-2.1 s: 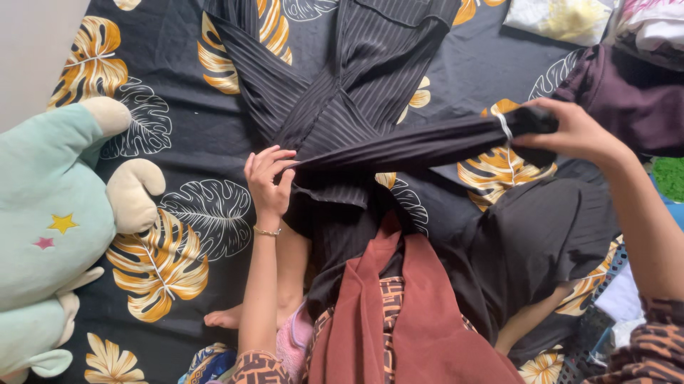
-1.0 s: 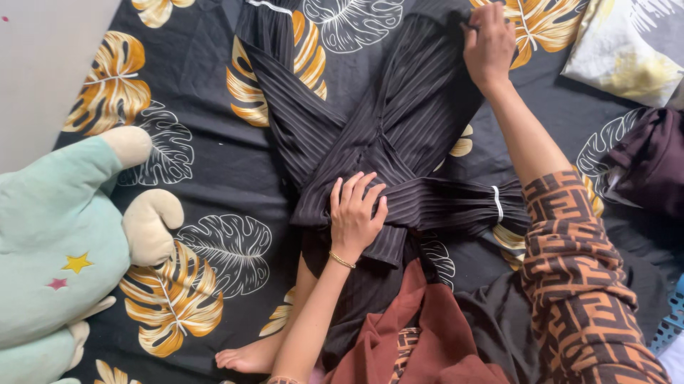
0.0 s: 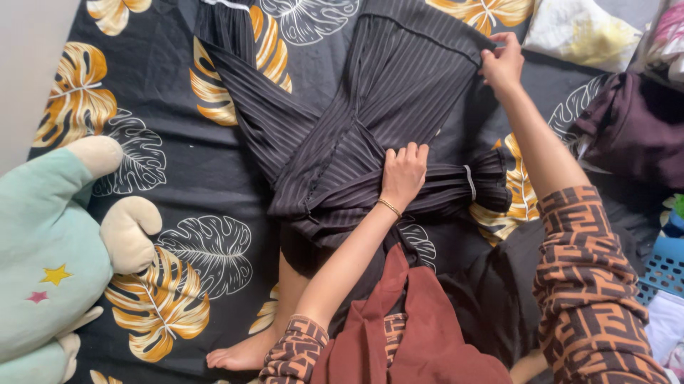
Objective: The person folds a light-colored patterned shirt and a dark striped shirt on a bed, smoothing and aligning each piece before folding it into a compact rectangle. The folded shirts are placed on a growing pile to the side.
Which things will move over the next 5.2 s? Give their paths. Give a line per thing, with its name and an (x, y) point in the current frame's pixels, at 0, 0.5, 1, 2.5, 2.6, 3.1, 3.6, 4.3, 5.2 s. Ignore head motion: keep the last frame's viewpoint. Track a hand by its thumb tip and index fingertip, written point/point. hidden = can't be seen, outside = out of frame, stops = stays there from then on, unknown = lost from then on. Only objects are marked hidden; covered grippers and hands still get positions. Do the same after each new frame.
black pinstriped shirt: (366, 128) (358, 132) (364, 130) (355, 121) (352, 123) (359, 124) (360, 121) (373, 134) (384, 133)
left hand: (418, 161)/(418, 151) (429, 155)/(418, 117) (356, 201)/(345, 179) (393, 174)/(390, 136) (389, 174)/(380, 139) (275, 133)/(262, 132) (272, 139)/(263, 132) (360, 226)/(357, 213) (358, 223)/(353, 213)
right hand: (483, 53)/(493, 37) (414, 73)/(410, 44) (472, 190)/(480, 158) (424, 43)/(420, 23) (420, 46)/(415, 28) (357, 44)/(361, 32) (390, 9)/(396, 8) (413, 46)/(432, 24) (427, 53)/(440, 32)

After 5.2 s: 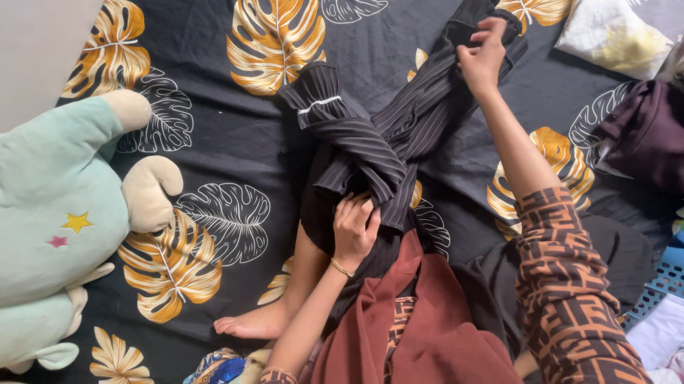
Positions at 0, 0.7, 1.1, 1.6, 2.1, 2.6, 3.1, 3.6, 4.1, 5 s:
black pinstriped shirt: (411, 123) (414, 123) (411, 128) (399, 110) (403, 112) (418, 131) (472, 177) (490, 188) (489, 198) (501, 193)
left hand: (377, 210)/(374, 199) (379, 210)/(378, 198) (381, 195)/(387, 178) (263, 120)/(245, 133) (348, 207)/(312, 190) (318, 195)/(307, 185) (375, 211)/(365, 187) (438, 106)/(441, 86) (448, 180)/(453, 162) (513, 141)/(522, 128)
right hand: (463, 46)/(480, 26) (490, 123)/(477, 117) (485, 200)/(481, 183) (470, 199)/(470, 184) (489, 58)/(495, 61) (514, 103)/(532, 109) (573, 192)/(583, 202) (578, 189)/(643, 182) (577, 138)/(572, 114) (583, 174)/(612, 147)

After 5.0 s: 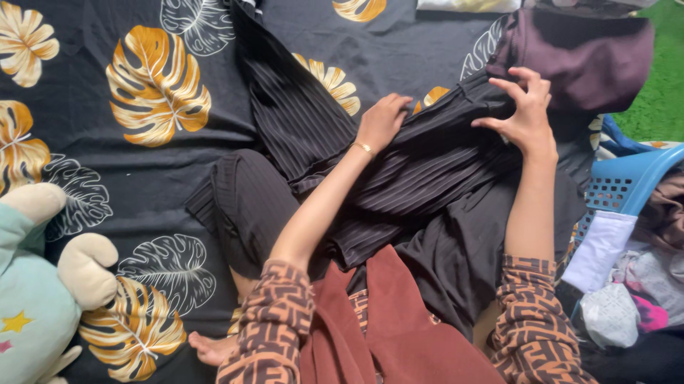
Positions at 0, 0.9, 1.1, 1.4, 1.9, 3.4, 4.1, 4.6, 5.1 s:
black pinstriped shirt: (417, 165) (424, 160) (421, 163) (426, 162) (422, 163) (422, 154) (412, 147) (411, 153) (420, 155)
left hand: (408, 114)/(412, 100) (445, 88)/(441, 86) (425, 112)/(419, 105) (436, 111)/(419, 106) (460, 79)/(450, 89) (438, 51)/(415, 62) (388, 117)/(375, 114) (379, 110)/(371, 100) (398, 175)/(397, 156)
right hand: (480, 123)/(492, 90) (476, 81)/(491, 71) (477, 76)/(493, 66) (481, 74)/(494, 53) (569, 88)/(576, 82) (493, 154)/(506, 161) (437, 190)/(466, 178) (443, 196)/(457, 183) (469, 144)/(467, 117)

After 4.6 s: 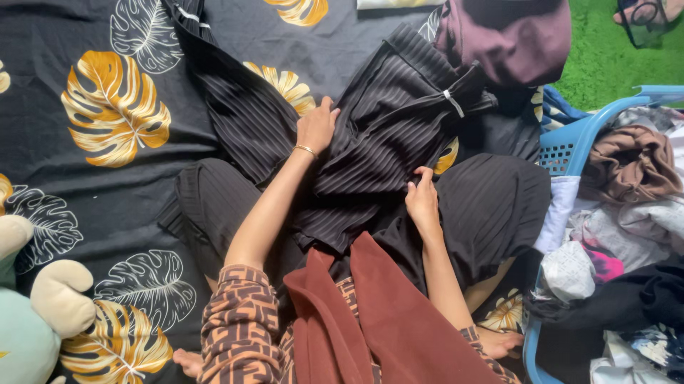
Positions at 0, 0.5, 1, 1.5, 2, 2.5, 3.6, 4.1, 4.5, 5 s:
left hand: (338, 108)/(329, 100) (362, 164)/(359, 147) (363, 154)/(351, 147) (377, 168)/(371, 147) (382, 178)/(377, 157) (368, 158)/(372, 151) (383, 198)/(383, 161) (387, 201)/(390, 167) (304, 148)/(281, 123) (241, 153)/(235, 143)
right hand: (410, 180)/(421, 166) (421, 126)/(414, 101) (415, 110)/(417, 121) (418, 71)/(420, 63) (412, 39)/(421, 30) (454, 93)/(472, 84) (440, 72)/(447, 51) (445, 78)/(450, 57) (391, 88)/(388, 68) (402, 55)/(389, 48)

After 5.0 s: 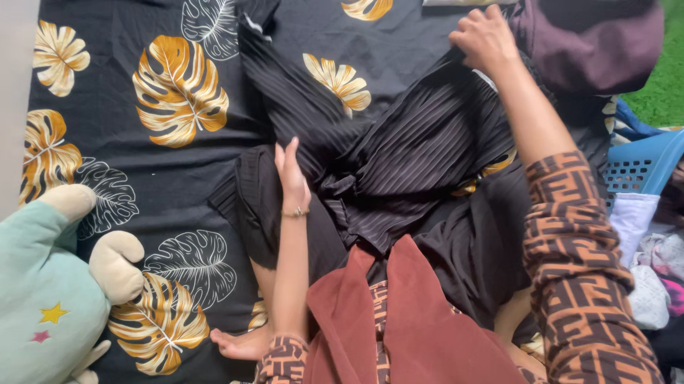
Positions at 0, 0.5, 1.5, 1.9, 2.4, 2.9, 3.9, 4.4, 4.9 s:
black pinstriped shirt: (417, 144) (434, 151) (449, 147) (448, 156) (449, 151) (448, 151) (443, 154) stops
left hand: (295, 141)/(287, 130) (384, 219)/(370, 212) (384, 231)/(376, 225) (392, 233)/(388, 221) (388, 215)/(381, 211) (392, 219)/(387, 213) (393, 221)/(390, 209) (388, 220)/(386, 212) (373, 207)/(374, 201)
right hand: (469, 53)/(456, 45) (505, 93)/(498, 83) (420, 200)/(398, 183) (515, 138)/(508, 126) (561, 99)/(551, 98) (585, 106)/(596, 106) (512, 100)/(507, 81) (493, 85)/(487, 86) (496, 120)/(495, 104)

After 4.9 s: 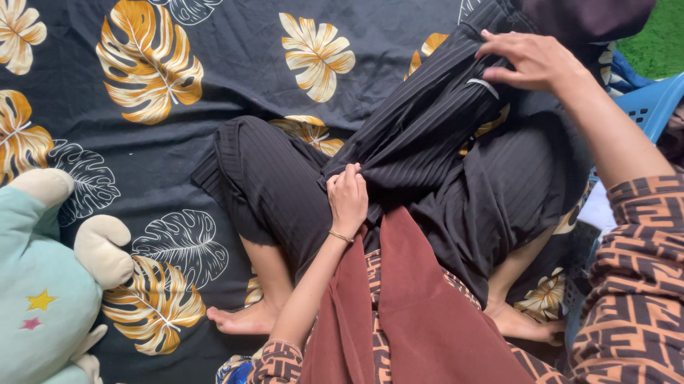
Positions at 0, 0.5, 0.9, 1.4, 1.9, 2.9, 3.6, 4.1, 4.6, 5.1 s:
black pinstriped shirt: (430, 115) (430, 114) (429, 111) (441, 110) (436, 111) (433, 117) (429, 117) (415, 87) (370, 71) (373, 67)
left hand: (360, 174)/(361, 168) (355, 165)/(356, 160) (359, 159)/(361, 138) (435, 165)/(459, 118) (400, 152)/(426, 126) (364, 165)/(380, 162) (361, 173)/(372, 168) (363, 160)/(376, 153) (349, 141)/(368, 128) (346, 147)/(369, 124)
right hand: (484, 73)/(483, 55) (483, 44)/(490, 34) (479, 35)/(490, 31) (468, 45)/(469, 31) (451, 62)/(448, 32) (444, 73)/(435, 37) (475, 65)/(468, 23) unknown

